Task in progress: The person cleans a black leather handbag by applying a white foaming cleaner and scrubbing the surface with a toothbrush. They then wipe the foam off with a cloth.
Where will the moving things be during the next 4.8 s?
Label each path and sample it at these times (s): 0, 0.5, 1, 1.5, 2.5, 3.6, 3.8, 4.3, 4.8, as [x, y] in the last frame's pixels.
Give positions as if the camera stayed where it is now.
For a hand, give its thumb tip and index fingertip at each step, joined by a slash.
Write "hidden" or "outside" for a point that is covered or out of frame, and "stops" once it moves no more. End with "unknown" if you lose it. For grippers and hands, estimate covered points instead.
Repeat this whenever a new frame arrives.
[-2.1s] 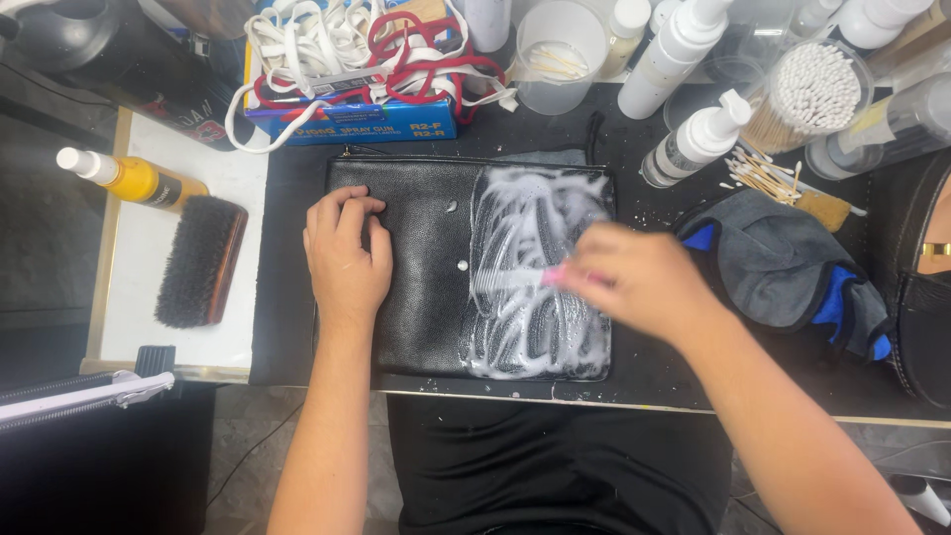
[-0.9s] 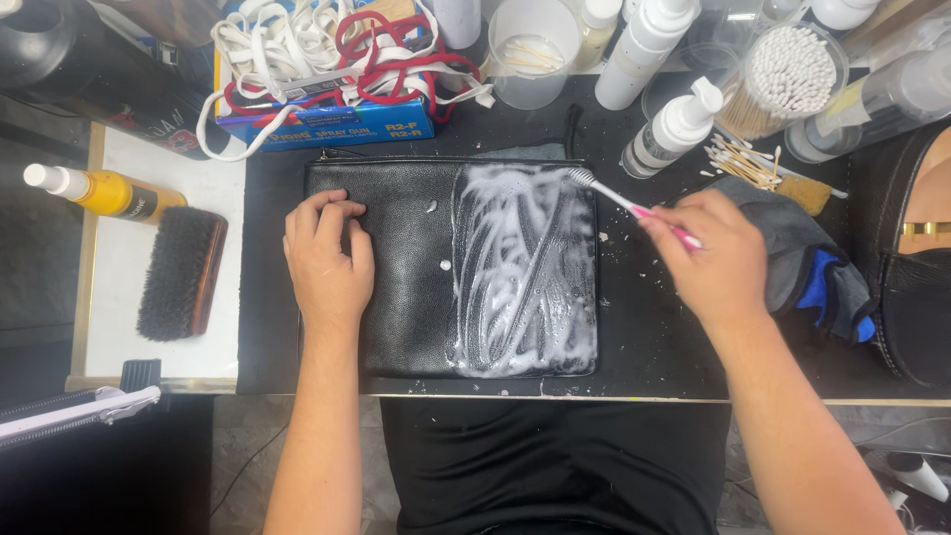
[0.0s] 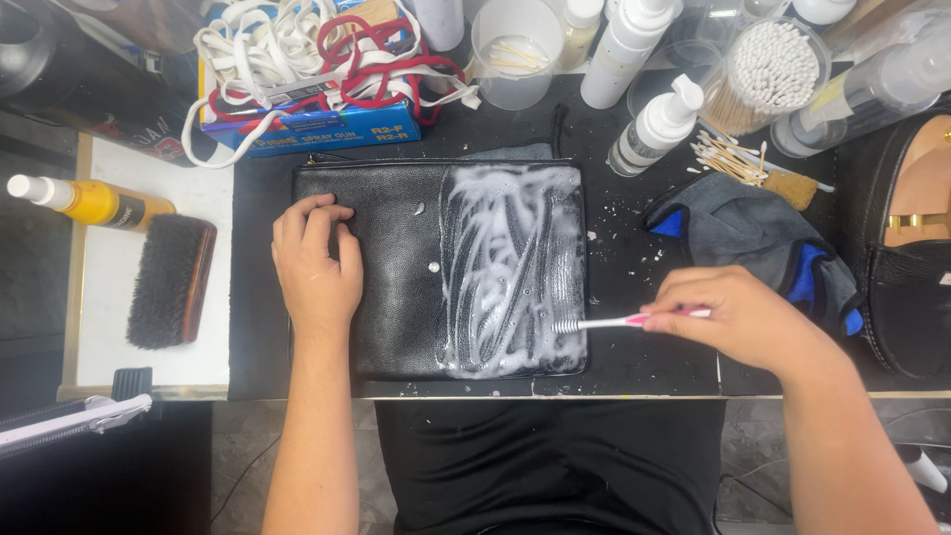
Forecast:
pink and white toothbrush: [633, 320] [623, 263] [623, 285] [608, 213] [520, 243] [536, 192] [522, 250] [529, 277] [652, 208]
right hand: [655, 329]/[649, 322] [638, 274]/[637, 260] [643, 293]/[643, 279] [613, 227]/[621, 217] [539, 245]/[556, 240] [554, 212]/[565, 207] [543, 259]/[555, 248] [546, 293]/[559, 284] [677, 236]/[677, 218]

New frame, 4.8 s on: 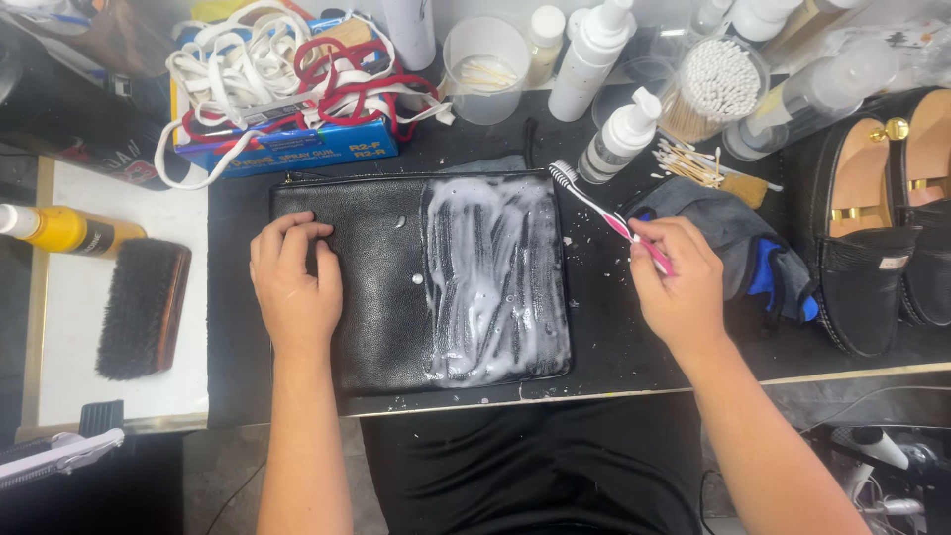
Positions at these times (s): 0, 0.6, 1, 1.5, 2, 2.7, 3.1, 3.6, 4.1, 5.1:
grey and blue cloth: [737, 241] [705, 237] [728, 232] [575, 250] [494, 219] [489, 246] [501, 289] [510, 349] [504, 345] [553, 326]
left hand: [324, 246]/[326, 232] [346, 249]/[339, 230] [403, 200]/[407, 172] [384, 205]/[391, 183] stops
right hand: [636, 243]/[635, 226] [696, 259]/[725, 207] [779, 248]/[761, 220] [595, 242]/[591, 207] [502, 236]/[494, 178] [504, 268]/[480, 220] [514, 317]/[482, 275] [523, 388]/[487, 345] [499, 402]/[484, 353] [570, 392]/[551, 301]

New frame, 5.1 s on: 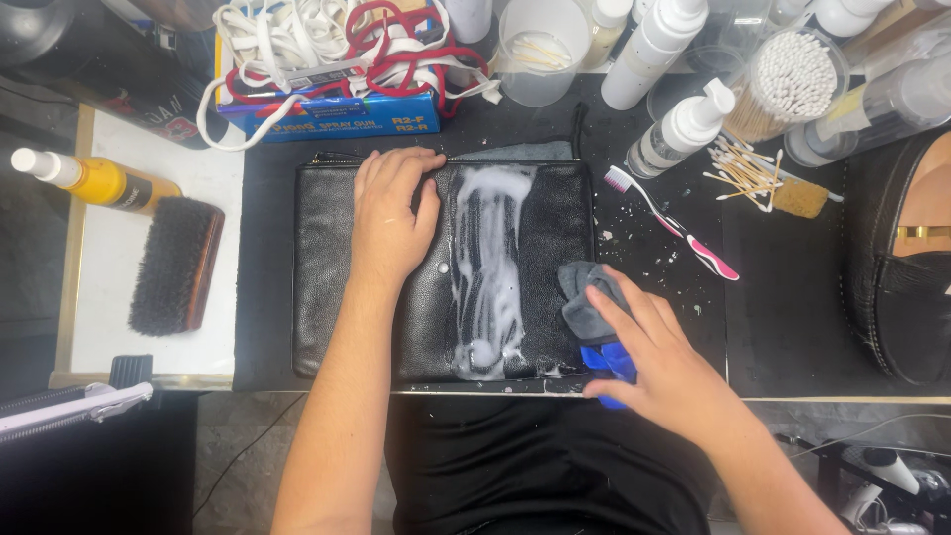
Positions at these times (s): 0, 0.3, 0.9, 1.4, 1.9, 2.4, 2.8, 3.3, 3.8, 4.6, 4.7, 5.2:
grey and blue cloth: [597, 324] [592, 328] [519, 357] [547, 181] [487, 183] [458, 203] [459, 279] [505, 285] [503, 279] [450, 352] [453, 356] [563, 321]
left hand: [429, 186]/[436, 163] [428, 186]/[435, 164] [428, 185]/[435, 163] [423, 182]/[432, 161] [414, 182]/[418, 146] [390, 181]/[376, 123] [378, 182]/[347, 122] [389, 181]/[376, 139] [395, 183]/[398, 157] [384, 183]/[399, 157] [381, 182]/[399, 157] [376, 184]/[397, 158]
right hand: [603, 391]/[593, 296] [599, 373]/[610, 294] [546, 397]/[531, 349] [558, 174]/[585, 136] [503, 202]/[505, 147] [470, 222]/[443, 173] [472, 296]/[437, 272] [515, 294]/[510, 258] [526, 312]/[496, 276] [469, 406]/[432, 366] [475, 408]/[437, 379] [586, 347]/[549, 338]

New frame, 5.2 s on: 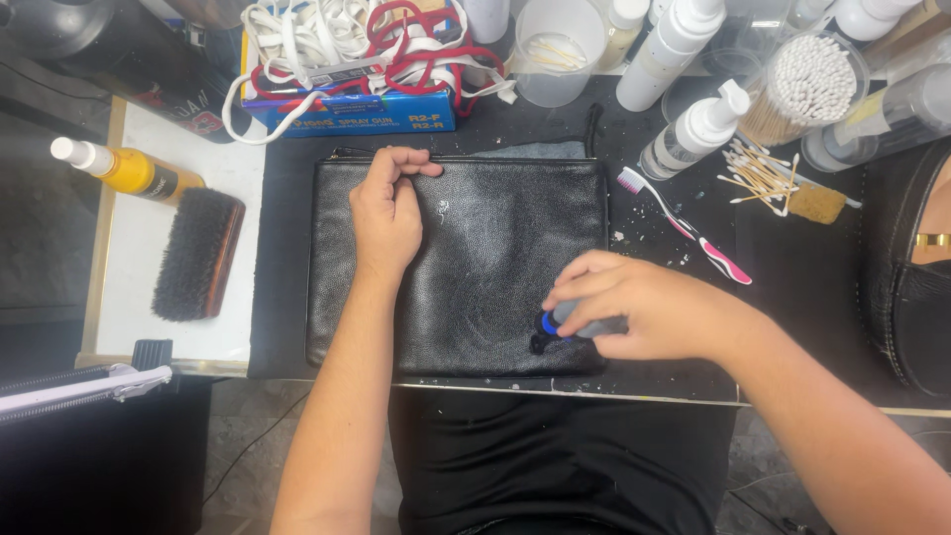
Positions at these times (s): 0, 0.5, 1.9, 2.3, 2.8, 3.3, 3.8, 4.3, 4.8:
grey and blue cloth: [576, 318] [438, 198] [661, 332] [670, 339] [608, 335] [544, 327] [650, 295] [548, 256] [482, 168]
black leather handbag: [458, 266] [458, 266] [458, 266] [465, 255] [470, 248] [463, 245] [455, 239] [451, 247] [451, 247]
left hand: [399, 180]/[421, 155] [386, 180]/[367, 133] [509, 353]/[514, 269] [508, 367]/[512, 324] [501, 336]/[502, 309] [491, 322]/[498, 301] [512, 331]/[509, 309] [411, 285]/[421, 293] [404, 259]/[401, 261]
right hand: [598, 345]/[562, 334] [449, 235]/[428, 209] [652, 355]/[647, 326] [678, 353]/[717, 311] [576, 348]/[594, 342] [522, 349]/[501, 335] [634, 304]/[651, 287] [558, 281]/[558, 256] [500, 173]/[489, 144]

